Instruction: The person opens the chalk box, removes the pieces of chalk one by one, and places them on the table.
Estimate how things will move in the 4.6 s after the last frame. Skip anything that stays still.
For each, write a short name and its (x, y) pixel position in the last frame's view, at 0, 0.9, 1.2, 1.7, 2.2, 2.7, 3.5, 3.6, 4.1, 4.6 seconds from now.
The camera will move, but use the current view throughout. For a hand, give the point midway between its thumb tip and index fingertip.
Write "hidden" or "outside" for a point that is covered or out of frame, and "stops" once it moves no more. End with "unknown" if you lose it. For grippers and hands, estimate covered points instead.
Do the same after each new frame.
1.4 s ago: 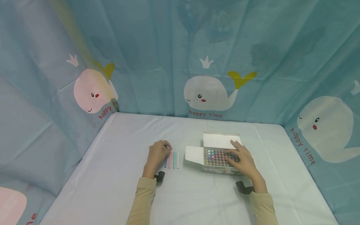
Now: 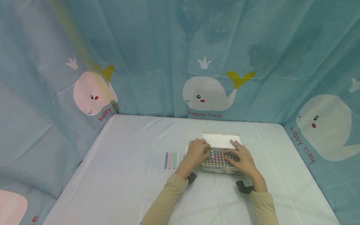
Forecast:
green chalk stick: (212, 151) (212, 150) (211, 146) (200, 149) (184, 149) (173, 151) (163, 160) stops
left hand: (208, 151) (210, 149) (207, 142) (197, 141) (183, 141) (170, 142) (160, 151) (160, 152) (158, 153) (175, 148)

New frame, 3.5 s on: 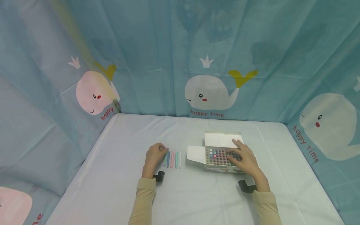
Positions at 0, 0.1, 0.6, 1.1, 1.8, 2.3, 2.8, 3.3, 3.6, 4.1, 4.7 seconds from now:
white chalk stick: (211, 151) (211, 151) (211, 151) (211, 151) (211, 151) (211, 150) (211, 148) (209, 146) (202, 145) (191, 142) (176, 143)
left hand: (162, 151) (162, 151) (160, 152) (177, 147) (205, 152) (207, 151) (209, 147) (205, 143) (198, 142) (186, 140) (173, 138)

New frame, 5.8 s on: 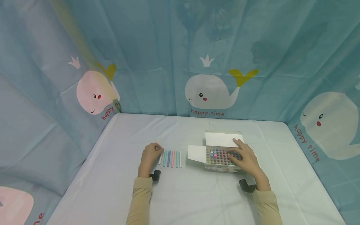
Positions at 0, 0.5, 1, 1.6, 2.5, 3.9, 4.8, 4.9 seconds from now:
green chalk stick: (215, 153) (215, 153) (215, 153) (215, 153) (215, 153) (214, 149) (191, 147) (188, 147)
left hand: (158, 150) (158, 151) (166, 145) (183, 146) (209, 154) (209, 146) (186, 139) (184, 139)

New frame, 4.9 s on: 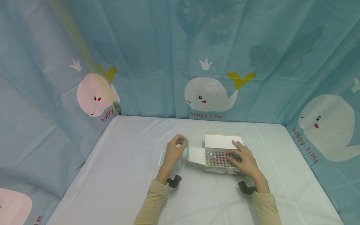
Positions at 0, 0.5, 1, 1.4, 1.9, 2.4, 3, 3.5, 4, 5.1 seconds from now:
green chalk stick: (187, 149) (176, 151) (164, 156) (159, 158) (157, 159) (157, 159) hidden hidden (156, 160) (156, 160)
left hand: (183, 141) (173, 142) (160, 147) (155, 150) (154, 152) (154, 153) (158, 149) (173, 147) (190, 150) (207, 156)

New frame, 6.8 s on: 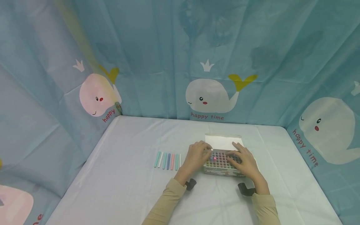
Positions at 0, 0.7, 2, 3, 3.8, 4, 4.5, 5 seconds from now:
white chalk stick: (212, 151) (197, 149) (159, 151) (154, 159) stops
left hand: (209, 151) (193, 143) (156, 143) (151, 153) (157, 144) (167, 142) (198, 152) (211, 159)

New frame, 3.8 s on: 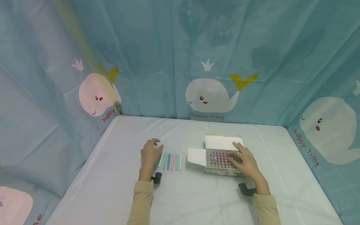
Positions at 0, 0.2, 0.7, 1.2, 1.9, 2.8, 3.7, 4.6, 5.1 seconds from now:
pink chalk stick: (215, 158) (215, 158) (215, 158) (215, 158) (216, 154) (199, 152) (165, 146) (149, 156) (150, 158)
left hand: (157, 144) (167, 142) (198, 152) (211, 159) (213, 155) (196, 146) (161, 139) (145, 149) (146, 152)

